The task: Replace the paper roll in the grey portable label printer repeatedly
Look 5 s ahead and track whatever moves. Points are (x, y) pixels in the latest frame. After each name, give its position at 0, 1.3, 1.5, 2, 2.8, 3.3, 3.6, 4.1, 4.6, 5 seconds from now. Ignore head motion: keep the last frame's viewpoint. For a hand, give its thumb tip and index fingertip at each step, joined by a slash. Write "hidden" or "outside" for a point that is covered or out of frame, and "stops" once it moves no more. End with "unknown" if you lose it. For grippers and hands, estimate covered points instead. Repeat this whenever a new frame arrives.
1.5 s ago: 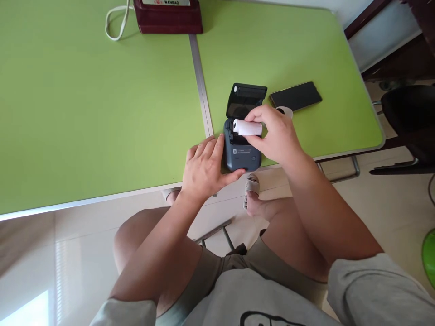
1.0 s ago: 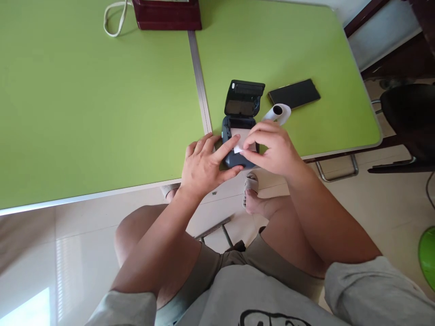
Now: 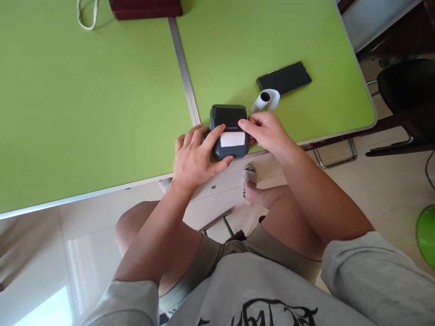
white paper roll with narrow core: (232, 139) (232, 139) (232, 139) (232, 139) (232, 139) (232, 139) (232, 139) (232, 139) (229, 126) (308, 78)
left hand: (235, 158)/(222, 127) (176, 120)/(191, 124) (163, 110)/(182, 142) (136, 104)/(166, 148) (222, 145)/(210, 129) (235, 162)/(210, 122) (235, 161)/(212, 124) (234, 160)/(211, 123) (232, 163)/(212, 125) (230, 163)/(211, 124)
right hand: (231, 121)/(255, 132) (273, 100)/(267, 124) (287, 94)/(279, 126) (308, 92)/(284, 124) (241, 119)/(250, 138) (235, 129)/(249, 137) (234, 130)/(246, 137) (240, 102)/(253, 105) (234, 128)/(222, 121) (303, 83)/(298, 79)

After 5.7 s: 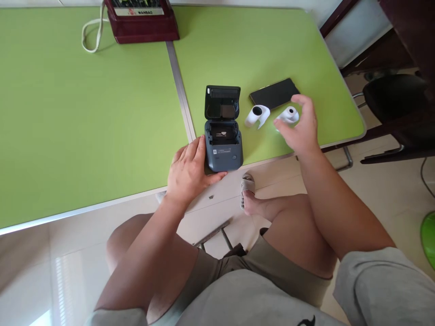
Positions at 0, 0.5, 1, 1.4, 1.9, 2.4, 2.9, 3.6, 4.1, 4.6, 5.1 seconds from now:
white paper roll with wide black core: (256, 115) (253, 121) (239, 129) (223, 130) (221, 135) (227, 152) stops
left hand: (229, 174)/(206, 136) (226, 174)/(205, 137) (228, 173)/(202, 136) (226, 173)/(205, 137) (227, 173)/(205, 137) (226, 172)/(221, 147) (225, 172)/(221, 148) (228, 172)/(209, 135) (229, 172)/(207, 136) stops
right hand: (276, 122)/(287, 99) (243, 125)/(251, 103) (239, 134)/(242, 112) (222, 135)/(225, 131) (224, 132)/(226, 134) (238, 132)/(236, 130) (246, 115)/(246, 109) (230, 135)/(227, 120) (236, 135)/(230, 120) (228, 146)/(231, 115) (225, 123)/(227, 120)

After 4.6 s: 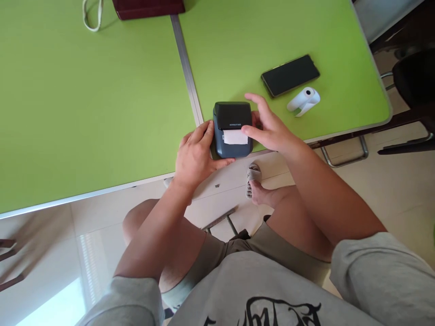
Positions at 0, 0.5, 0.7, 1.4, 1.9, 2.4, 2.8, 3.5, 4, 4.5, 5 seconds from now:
white paper roll with narrow core: (303, 101) (303, 101) (303, 101) (303, 101) (303, 101) (303, 101) (305, 97) (298, 85) (234, 106) (231, 122) (235, 135)
white paper roll with wide black core: (235, 137) (235, 137) (234, 123) (276, 103) (259, 104) (271, 100) stops
left hand: (238, 160)/(214, 121) (239, 161)/(213, 122) (238, 161)/(214, 123) (238, 160)/(214, 118) (231, 162)/(227, 125) (230, 160)/(226, 128) (231, 161)/(224, 129) (231, 161)/(225, 128) (235, 159)/(217, 119) (234, 160)/(221, 122) (230, 158)/(229, 134)
right hand: (237, 131)/(241, 97) (235, 105)/(237, 102) (238, 125)/(225, 113) (261, 108)/(272, 105) (257, 116)/(259, 102) (298, 103)/(308, 78) (290, 105)/(304, 82) (289, 98)/(296, 71) (236, 113)/(221, 93) (237, 121)/(231, 126) (239, 97)/(245, 61)

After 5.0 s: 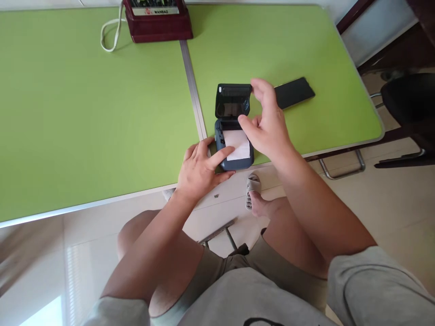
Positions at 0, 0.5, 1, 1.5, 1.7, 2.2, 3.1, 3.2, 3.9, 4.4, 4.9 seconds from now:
white paper roll with narrow core: (236, 140) (236, 140) (236, 140) (236, 140) (236, 140) (235, 136) (310, 111) (308, 110) (302, 115) stops
white paper roll with wide black core: (273, 120) (273, 120) (273, 120) (273, 120) (273, 120) (273, 120) (273, 120) (273, 120) (273, 120) (271, 123) (243, 123)
left hand: (232, 170)/(231, 147) (232, 171)/(229, 139) (235, 170)/(216, 133) stops
right hand: (242, 114)/(248, 83) (243, 129)/(257, 151) (239, 132)/(255, 151) (236, 146)/(258, 148) (238, 144)/(261, 145) (234, 131)/(236, 129) (295, 109)/(304, 111) (291, 114)/(300, 113) (281, 127)/(290, 96) (259, 129)/(267, 105) (241, 131)/(236, 114)

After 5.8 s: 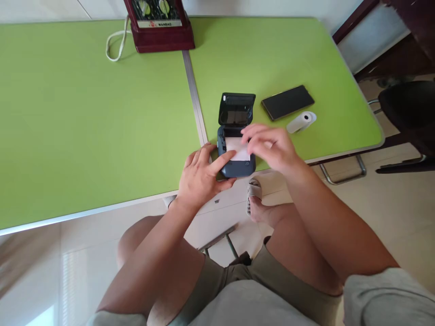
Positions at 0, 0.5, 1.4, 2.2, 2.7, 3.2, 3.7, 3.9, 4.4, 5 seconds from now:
white paper roll with narrow core: (302, 122) (302, 122) (302, 122) (302, 122) (302, 122) (302, 122) (302, 122) (302, 122) (302, 122) (313, 113)
white paper roll with wide black core: (237, 145) (240, 153) (240, 153) (240, 153) (237, 139) (249, 128) (282, 124) (270, 124) (276, 121) (276, 121)
left hand: (232, 173)/(231, 148) (234, 173)/(232, 151) (237, 173)/(217, 136) (240, 173)/(216, 138) (240, 175)/(217, 139) (239, 174)/(216, 139) (240, 175)/(216, 138) (239, 173)/(212, 137) (239, 173)/(214, 138) (241, 175)/(213, 138)
right hand: (243, 139)/(247, 146) (255, 115)/(254, 116) (257, 126)/(249, 122) (239, 147)/(246, 118) (237, 135)/(235, 131) (253, 134)/(249, 112) (262, 128)/(274, 129) (259, 128)/(266, 123) (300, 123)/(312, 104) (297, 121)/(316, 103)

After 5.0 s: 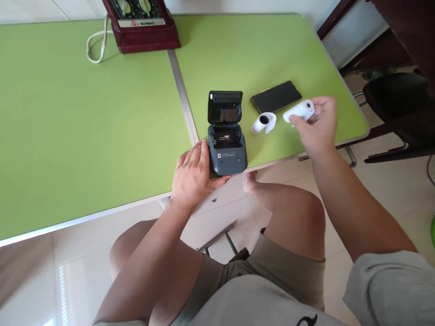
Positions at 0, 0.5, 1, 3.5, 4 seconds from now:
white paper roll with narrow core: (299, 112) (233, 132) (225, 142) (233, 154) (233, 154)
left hand: (234, 176)/(205, 141) (233, 175)/(207, 142) (233, 175)/(211, 139) (228, 176)/(221, 143) (234, 176)/(208, 141)
right hand: (285, 120)/(302, 102) (236, 139)/(230, 130) (234, 141)/(232, 146) unknown

